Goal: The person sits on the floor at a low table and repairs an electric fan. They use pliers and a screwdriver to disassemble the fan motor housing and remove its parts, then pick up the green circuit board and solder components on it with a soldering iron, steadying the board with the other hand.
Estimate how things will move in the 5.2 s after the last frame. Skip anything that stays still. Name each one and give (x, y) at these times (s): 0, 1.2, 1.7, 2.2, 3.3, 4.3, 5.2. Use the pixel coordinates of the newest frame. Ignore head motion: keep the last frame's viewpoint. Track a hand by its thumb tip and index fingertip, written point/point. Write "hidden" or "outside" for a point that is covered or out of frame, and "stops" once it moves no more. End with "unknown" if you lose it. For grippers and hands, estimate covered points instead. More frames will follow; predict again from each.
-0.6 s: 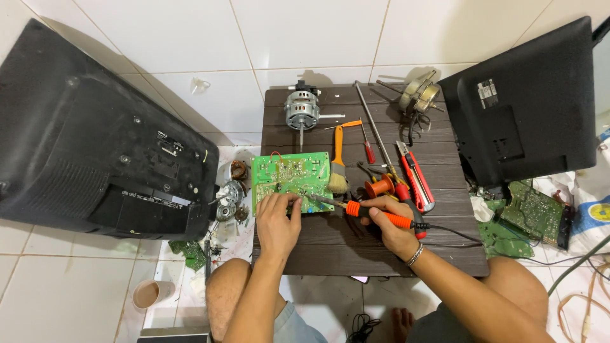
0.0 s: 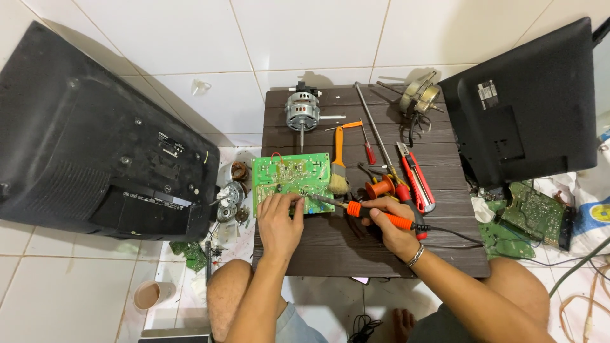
orange-handled soldering iron: (362, 211) (364, 210) (366, 213) (361, 220) (345, 239) stops
left hand: (302, 199)/(301, 199) (284, 199)/(285, 194) (298, 195)/(299, 194) (299, 194)/(300, 194) (298, 198)/(298, 195) stops
right hand: (372, 210)/(362, 206) (373, 211)/(364, 207) (377, 212)/(366, 206) (375, 222)/(366, 215) (346, 253)/(350, 235) (349, 248)/(348, 234) (348, 248)/(347, 234)

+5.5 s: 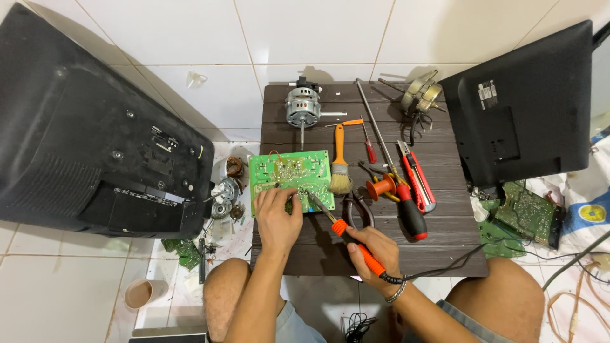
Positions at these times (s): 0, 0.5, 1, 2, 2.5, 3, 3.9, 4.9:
orange-handled soldering iron: (346, 235) (348, 234) (350, 232) (350, 233) (350, 232) (350, 234) (352, 229) (367, 210)
left hand: (295, 197)/(296, 192) (295, 198)/(296, 193) (296, 198)/(298, 192) (295, 198)/(295, 194) (296, 198)/(297, 195) (298, 199)/(298, 195) (280, 193)/(276, 190) (286, 209)/(286, 204)
right hand: (350, 246)/(348, 231) (353, 243)/(351, 230) (355, 240)/(352, 228) (356, 240)/(352, 228) (356, 240)/(352, 227) (356, 240)/(351, 228) (361, 234)/(355, 223) (378, 220)/(371, 205)

